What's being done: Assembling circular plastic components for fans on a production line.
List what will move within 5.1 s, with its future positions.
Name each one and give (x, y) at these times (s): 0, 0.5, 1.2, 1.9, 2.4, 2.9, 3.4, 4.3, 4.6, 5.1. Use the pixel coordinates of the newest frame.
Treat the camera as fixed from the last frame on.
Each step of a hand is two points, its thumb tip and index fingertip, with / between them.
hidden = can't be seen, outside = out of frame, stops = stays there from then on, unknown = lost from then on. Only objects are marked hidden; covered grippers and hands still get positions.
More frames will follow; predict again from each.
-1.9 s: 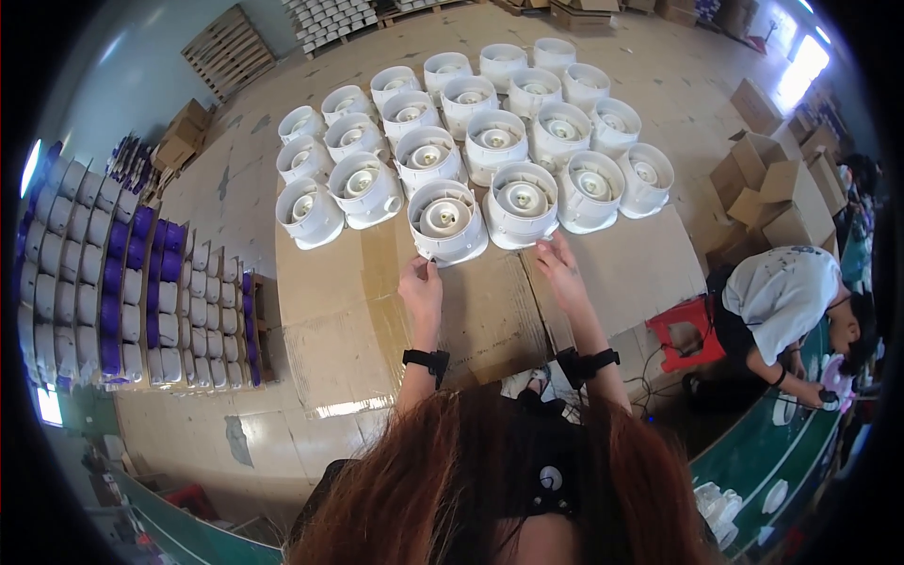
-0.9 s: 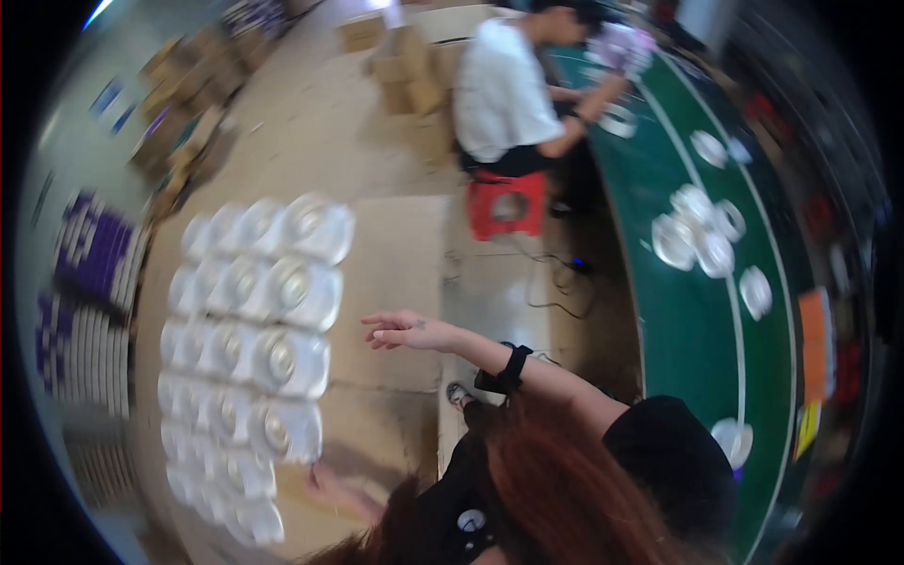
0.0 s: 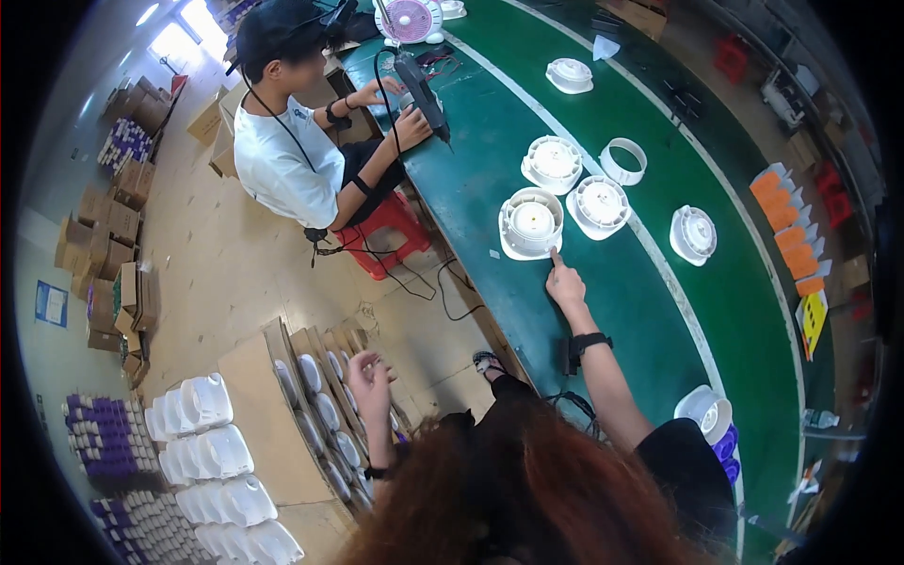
white assembled fan housing: (531, 223) (530, 231) (503, 254) (301, 510) outside outside outside (280, 555) hidden hidden
left hand: (382, 362)/(375, 351) (482, 221)/(485, 210) (462, 255)/(465, 257) (313, 532)/(315, 529) outside outside outside (264, 530)/(258, 524) (263, 432)/(249, 421) (527, 267)/(530, 255)
right hand: (556, 273)/(558, 248) (551, 288)/(555, 264) (525, 291)/(529, 267) (381, 405)/(371, 400) (363, 444)/(357, 440) (393, 432)/(387, 426) (395, 429)/(389, 423) (517, 329)/(507, 324) (590, 307)/(581, 299) (691, 318)/(689, 311)

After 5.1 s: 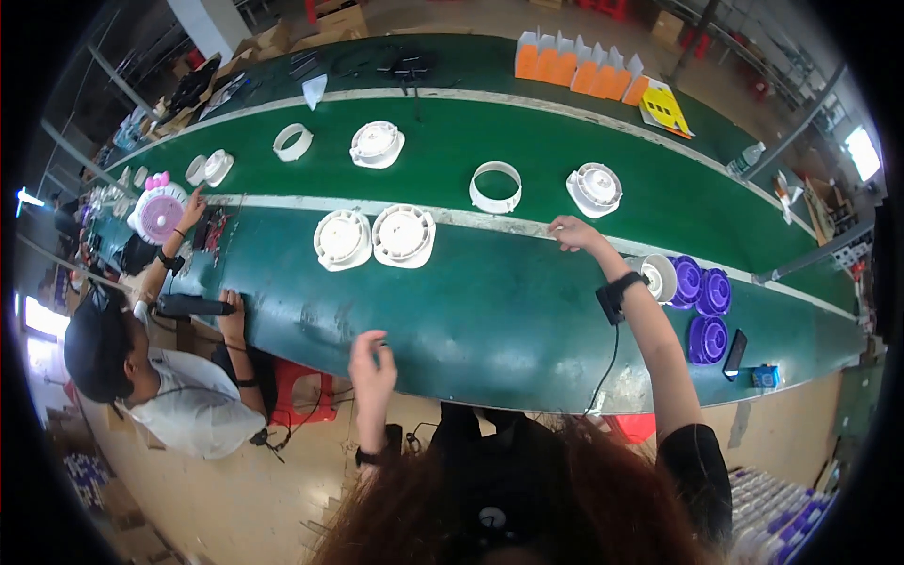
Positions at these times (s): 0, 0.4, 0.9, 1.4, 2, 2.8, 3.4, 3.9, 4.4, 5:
white plastic ring: (496, 186) (507, 189) (615, 180) (623, 179) (634, 189) (652, 202) (661, 210) (546, 214) (466, 277) (539, 279)
white slotted fan base: (595, 189) (595, 189) (595, 189) (595, 189) (627, 199) (645, 210) (653, 217) (542, 228) (466, 289) (533, 289)
left hand: (382, 354)/(376, 342) (458, 366)/(404, 339) (388, 348)/(359, 315) (423, 358)/(402, 339) unknown
right hand: (552, 234)/(546, 229) (516, 218)/(517, 212) (609, 206)/(615, 201) (615, 199)/(623, 198) (601, 193)/(596, 202) (630, 222)/(629, 226) (638, 238)/(647, 246) (554, 263)/(567, 266) (492, 317)/(498, 303) (555, 320)/(561, 308)

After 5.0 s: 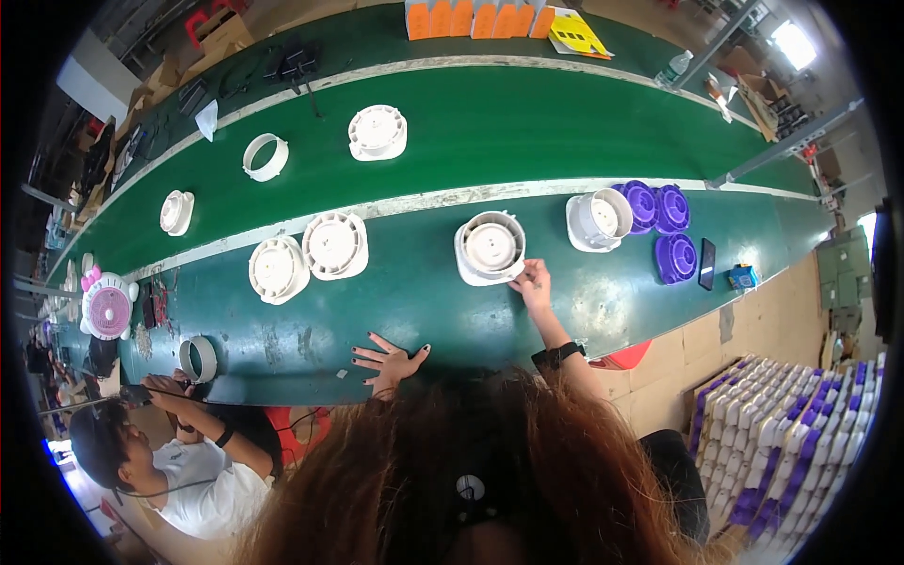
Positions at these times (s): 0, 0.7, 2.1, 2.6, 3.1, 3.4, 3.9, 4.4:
white plastic ring: (492, 243) (547, 220) stops
white slotted fan base: (489, 254) (541, 231) stops
white plastic ring: (264, 157) (264, 157) (331, 145) (422, 268) (442, 284) stops
white slotted fan base: (377, 133) (377, 133) (408, 157) (436, 284) (442, 294) stops
left hand: (427, 345)/(369, 335) (429, 347)/(367, 335) (334, 159)/(325, 157) (424, 305)/(423, 295) (440, 323)/(444, 316) (442, 321)/(445, 314) (442, 322)/(443, 311) (427, 337)/(417, 329)
right hand: (520, 276)/(521, 263) (568, 257)/(571, 252) (427, 172)/(439, 172) (459, 310)/(465, 305) (598, 309)/(596, 311) (613, 318)/(613, 309) (557, 287)/(554, 285) (566, 254)/(565, 251)

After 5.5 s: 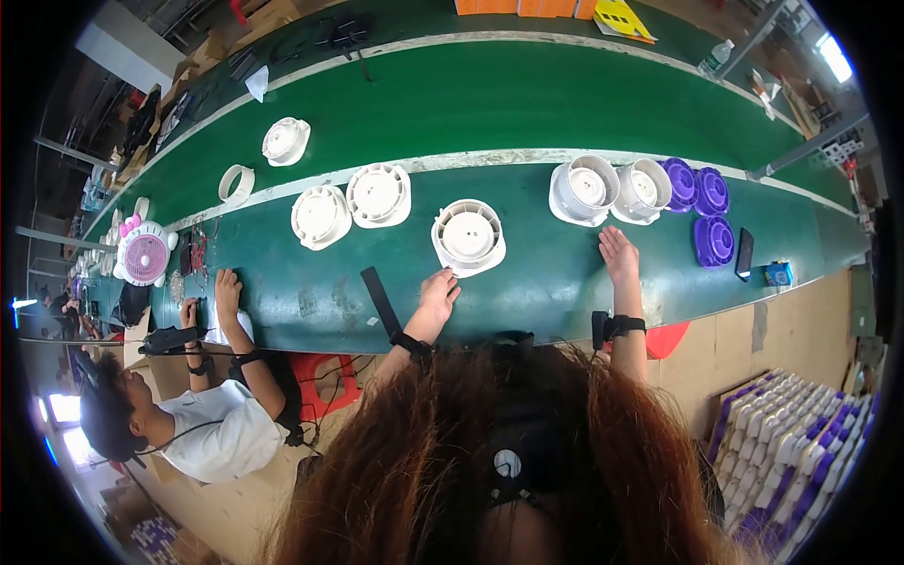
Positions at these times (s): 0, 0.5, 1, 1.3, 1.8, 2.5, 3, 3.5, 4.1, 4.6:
white plastic ring: (586, 186) (586, 186) (583, 186) (580, 183) (581, 193) (453, 284) (480, 467) (584, 558) (581, 564) (442, 564)
white slotted fan base: (581, 196) (581, 196) (578, 197) (576, 195) (579, 204) (462, 291) (487, 459) (588, 548) (585, 553) (447, 555)
white plastic ring: (468, 233) (466, 233) (464, 232) (464, 223) (464, 224) (419, 430) outside (664, 559) outside outside
white slotted fan base: (469, 242) (466, 241) (464, 242) (463, 236) (463, 238) (442, 451) outside (670, 559) outside outside
left hand: (450, 269)/(449, 268) (446, 268)/(448, 266) (444, 268)/(444, 267) (441, 264)/(446, 262) (443, 262)/(448, 256) (455, 462)/(443, 447) (564, 556)/(563, 554) (679, 531)/(671, 532) (662, 552)/(655, 548) (660, 551)/(653, 548)
right hand: (622, 232)/(611, 228) (613, 234)/(612, 221) (598, 220)/(601, 218) (598, 218)/(599, 218) (602, 224)/(606, 219) (492, 262)/(493, 257) (484, 414)/(485, 409) (558, 526)/(557, 528) (551, 531)/(550, 534) (415, 516)/(413, 522)

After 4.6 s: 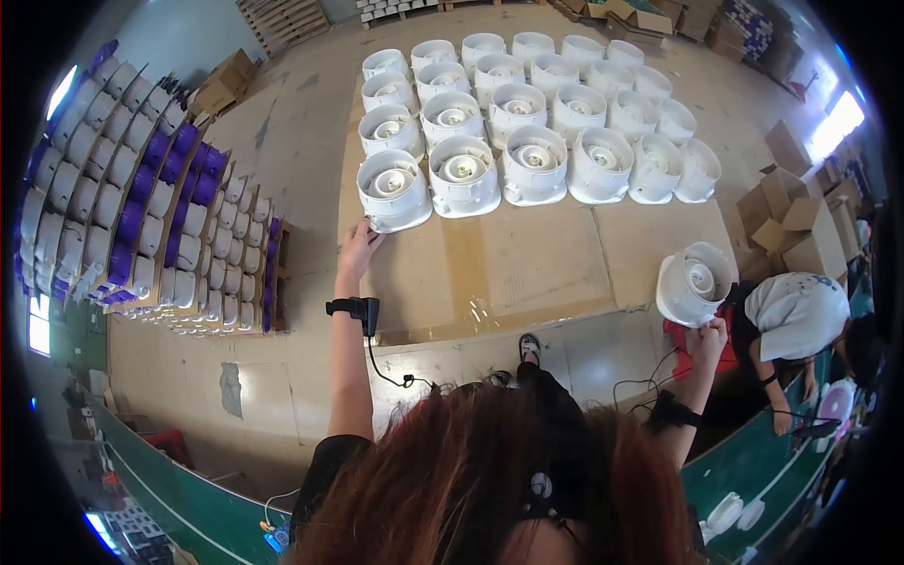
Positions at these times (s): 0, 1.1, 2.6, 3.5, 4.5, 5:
white plastic ring: (698, 280) (713, 231) (712, 222) (712, 222) hidden hidden
white slotted fan base: (689, 290) (706, 238) (708, 229) (708, 229) hidden hidden
white plastic ring: (391, 186) (373, 197) hidden hidden hidden hidden
white plastic ring: (761, 515) (761, 515) (761, 515) (761, 515) (761, 515) (731, 540)
left hand: (367, 221)/(377, 222) (352, 226)/(354, 230) (485, 187)/(489, 169) (701, 456)/(711, 453) outside (707, 535)/(712, 533)
right hand: (702, 322)/(707, 320) (727, 260)/(726, 254) (673, 427)/(684, 422) (605, 535)/(606, 536) (595, 538)/(591, 536) outside

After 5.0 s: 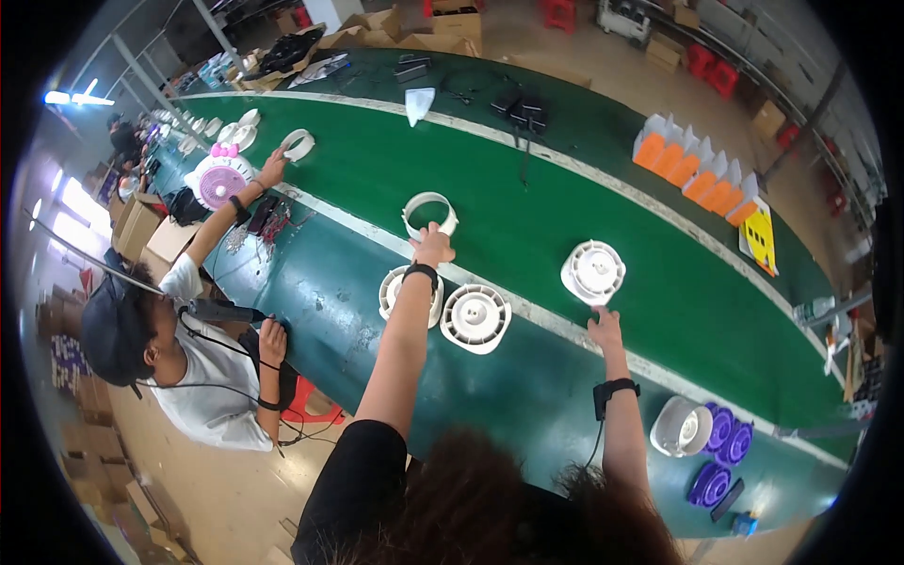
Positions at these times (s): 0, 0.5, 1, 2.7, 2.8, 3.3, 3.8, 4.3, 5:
white plastic ring: (429, 216) (461, 236) (510, 376) (559, 426) (555, 423) (551, 437) (549, 438) (557, 456) (560, 454)
white slotted fan base: (593, 271) (605, 279) (585, 339) (560, 466) (560, 466) (560, 466) (560, 466) (558, 465) (564, 470)
left hand: (451, 253)/(444, 239) (472, 249)/(475, 247) (506, 397)/(503, 364) (537, 445)/(552, 434) (537, 445)/(552, 434) (528, 459)/(542, 456) (532, 460)/(541, 454) (539, 465)/(554, 448) (531, 429)/(535, 419)
right hand: (596, 321)/(599, 301) (608, 312)/(614, 292) (594, 363)/(598, 348) (577, 475)/(593, 465) (579, 474)/(594, 463) (587, 470)/(595, 460) (582, 462)/(588, 451) (582, 454)/(584, 444) (578, 466)/(582, 458)

